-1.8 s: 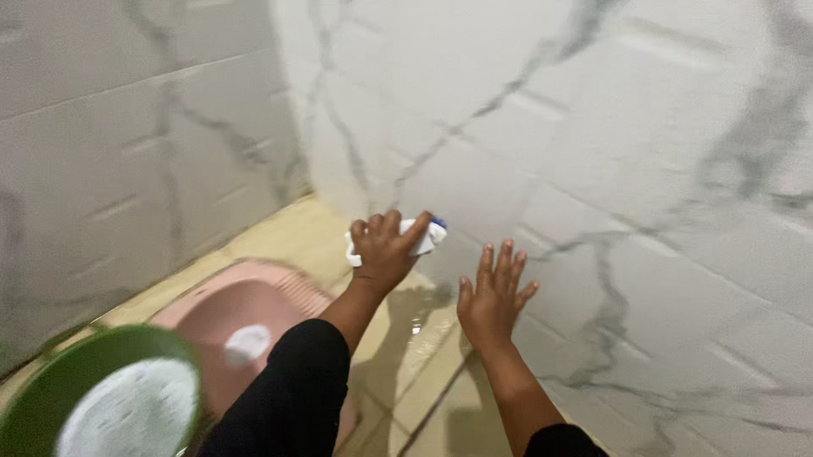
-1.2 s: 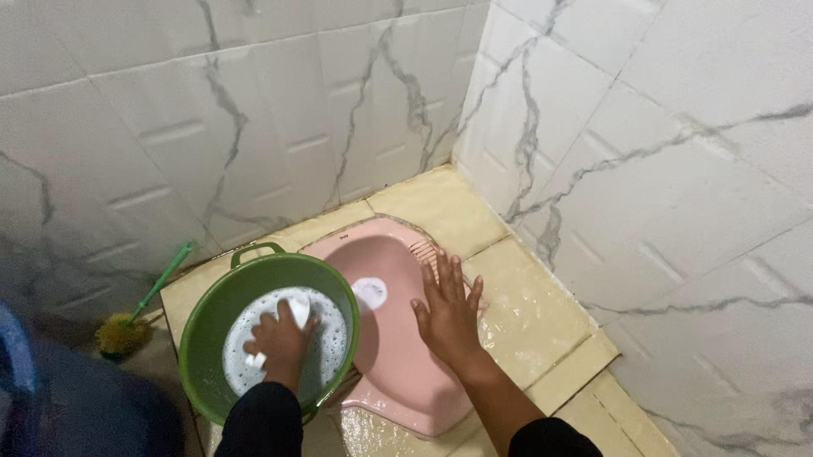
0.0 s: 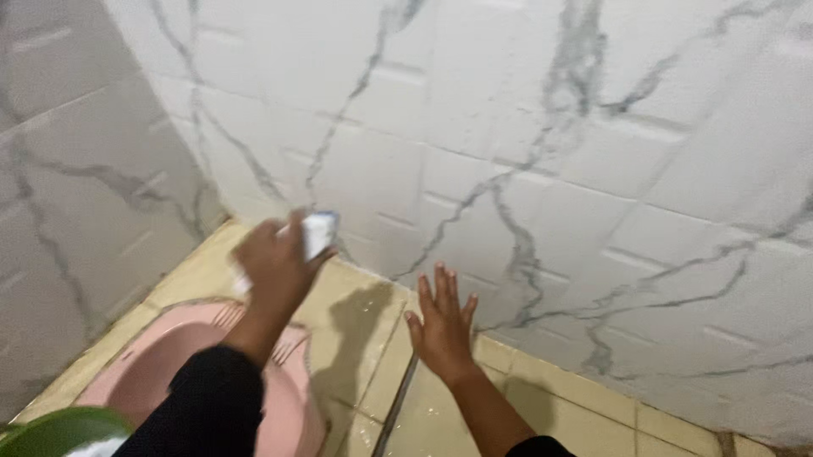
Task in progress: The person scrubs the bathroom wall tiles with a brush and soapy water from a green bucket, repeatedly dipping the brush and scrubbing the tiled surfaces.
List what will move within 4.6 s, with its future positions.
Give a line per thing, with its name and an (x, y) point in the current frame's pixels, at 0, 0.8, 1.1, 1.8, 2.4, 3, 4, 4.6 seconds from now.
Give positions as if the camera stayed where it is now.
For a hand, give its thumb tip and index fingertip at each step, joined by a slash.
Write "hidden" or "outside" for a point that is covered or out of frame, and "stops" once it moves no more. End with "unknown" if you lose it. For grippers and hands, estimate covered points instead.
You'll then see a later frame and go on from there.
white scrub brush with blue bristles: (290, 248) (467, 165) (485, 189) (459, 234) (426, 267) (430, 281) (486, 239) (574, 227)
left hand: (338, 252)/(303, 212) (496, 176)/(481, 137) (500, 178)/(511, 166) (484, 233)/(479, 215) (410, 247)/(400, 271) (416, 261)/(406, 279) (496, 217)/(452, 224) (594, 224)/(576, 202)
right hand: (409, 313)/(424, 274) (524, 233)/(552, 190) (525, 232)/(556, 191) (527, 232)/(555, 188) (526, 231)/(555, 190) (501, 293)/(495, 268) (552, 288)/(525, 268) (644, 282)/(661, 252)

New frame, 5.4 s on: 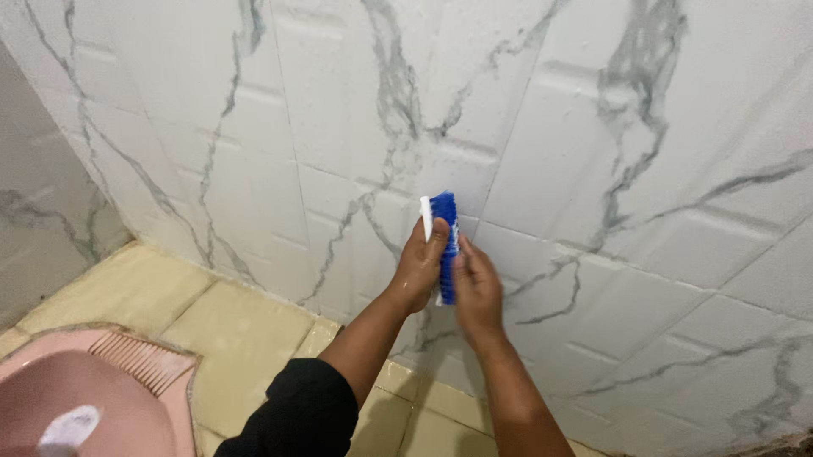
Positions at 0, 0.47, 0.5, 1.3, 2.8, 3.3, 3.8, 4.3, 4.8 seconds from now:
white scrub brush with blue bristles: (442, 248) (498, 192) (504, 179) outside outside outside outside outside outside
left hand: (439, 220)/(454, 222) (489, 142)/(498, 157) (496, 124)/(504, 135) outside outside outside outside outside outside
right hand: (458, 261)/(463, 238) (518, 184)/(512, 159) (527, 172)/(525, 144) outside outside outside outside outside outside

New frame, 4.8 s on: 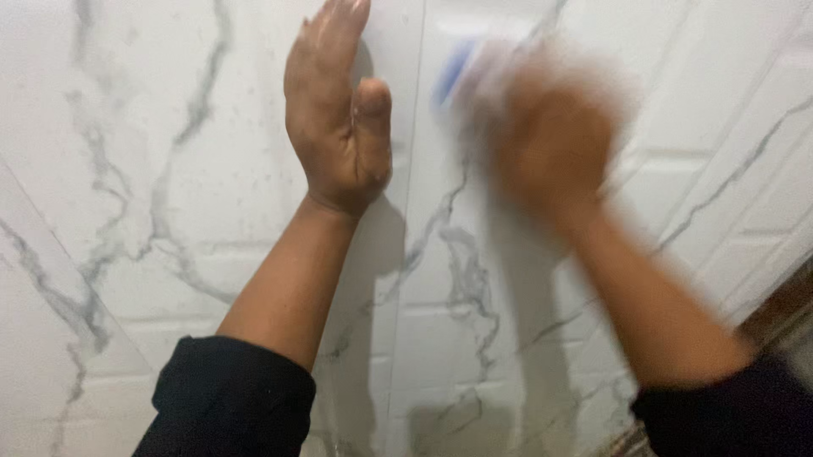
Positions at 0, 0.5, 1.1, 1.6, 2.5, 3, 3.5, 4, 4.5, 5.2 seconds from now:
white scrub brush with blue bristles: (514, 102) (537, 167) (645, 132) (558, 237) (600, 216) (594, 219) (612, 256) (650, 247) (613, 248) (399, 347)
left hand: (375, 88)/(363, 8) (459, 78)/(464, 1) (464, 97)/(455, 16) (469, 93)/(453, 16) (462, 110)/(448, 39) (500, 175)/(513, 104) (504, 230)/(530, 178) (505, 221)/(529, 175) (500, 212)/(525, 173) (343, 228)/(332, 185)
right hand: (485, 160)/(494, 131) (504, 183)/(521, 148) (607, 125)/(644, 102) (502, 229)/(511, 219) (593, 220)/(601, 202) (565, 216)/(613, 198) (587, 237)/(626, 231) (608, 231)/(647, 227) (581, 249)/(636, 238) (357, 357)/(343, 344)

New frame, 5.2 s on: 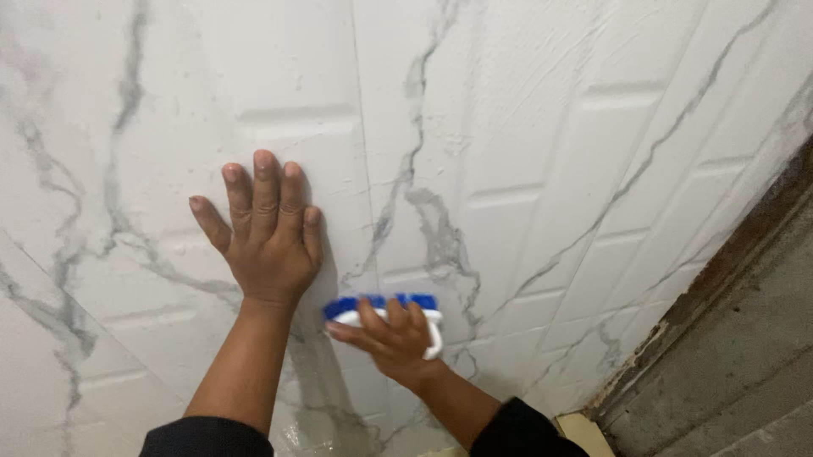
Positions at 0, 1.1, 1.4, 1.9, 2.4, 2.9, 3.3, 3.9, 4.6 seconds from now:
white scrub brush with blue bristles: (385, 317) (434, 302) (595, 236) (619, 250) (589, 273) (587, 306) (476, 319) (415, 349) (474, 256)
left hand: (310, 205)/(292, 162) (314, 203)/(288, 157) (402, 268)/(394, 226) (404, 288)/(387, 244) (386, 324)/(388, 267) (381, 345)/(384, 288) (363, 351)/(358, 292) (353, 356)/(341, 296) (364, 329)/(343, 285)
right hand: (346, 333)/(329, 321) (404, 299)/(395, 296) (566, 220)/(612, 216) (597, 238)/(646, 242) (527, 270)/(562, 266) (546, 292)/(586, 291) (532, 308)/(560, 304) (380, 345)/(395, 335) (445, 255)/(468, 239)

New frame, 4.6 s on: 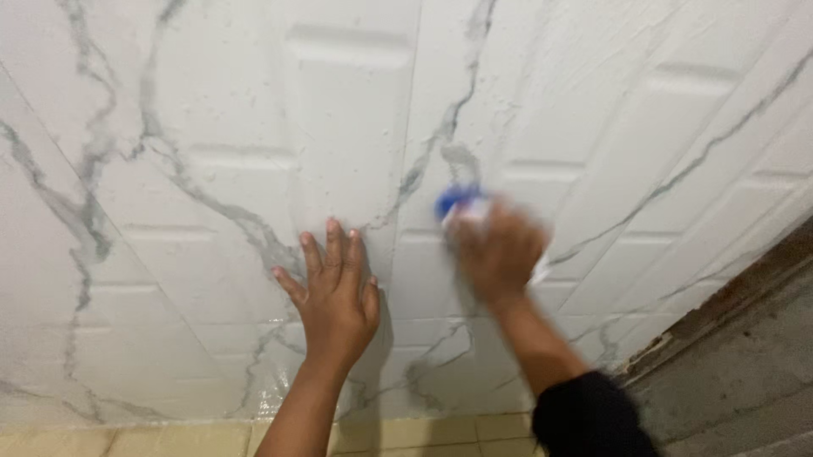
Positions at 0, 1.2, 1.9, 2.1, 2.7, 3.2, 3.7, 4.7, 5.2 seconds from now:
white scrub brush with blue bristles: (489, 228) (495, 262) (501, 147) (506, 103) (471, 83) outside outside outside hidden
left hand: (368, 280)/(355, 232) (421, 279)/(413, 232) (375, 279)/(370, 213) (363, 269)/(354, 206) (342, 240)/(315, 195) (314, 250)/(278, 203) (315, 221)/(274, 165) (373, 15)/outside (406, 12)/outside
right hand: (461, 222)/(486, 211) (458, 266)/(462, 258) (443, 153)/(487, 126) (453, 104)/(493, 69) (426, 88)/(456, 80) (396, 7)/outside outside outside unknown

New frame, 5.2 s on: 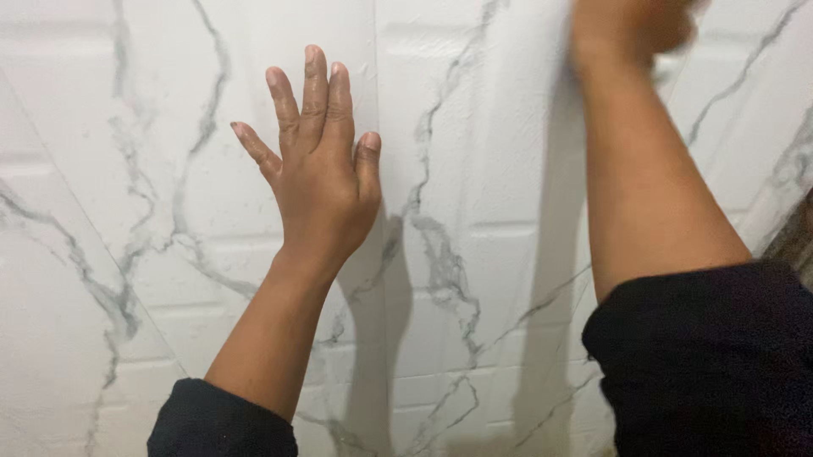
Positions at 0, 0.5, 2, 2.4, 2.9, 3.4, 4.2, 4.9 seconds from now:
white scrub brush with blue bristles: hidden hidden (418, 313) (529, 166) (550, 149) (625, 211) (468, 357) (466, 333)
left hand: (367, 135)/(339, 70) (401, 140)/(376, 75) (331, 238)/(303, 185) (346, 278)/(321, 233) (324, 290)/(297, 246) (337, 308)/(309, 265) (410, 320)/(384, 278) (327, 413)/(303, 375)

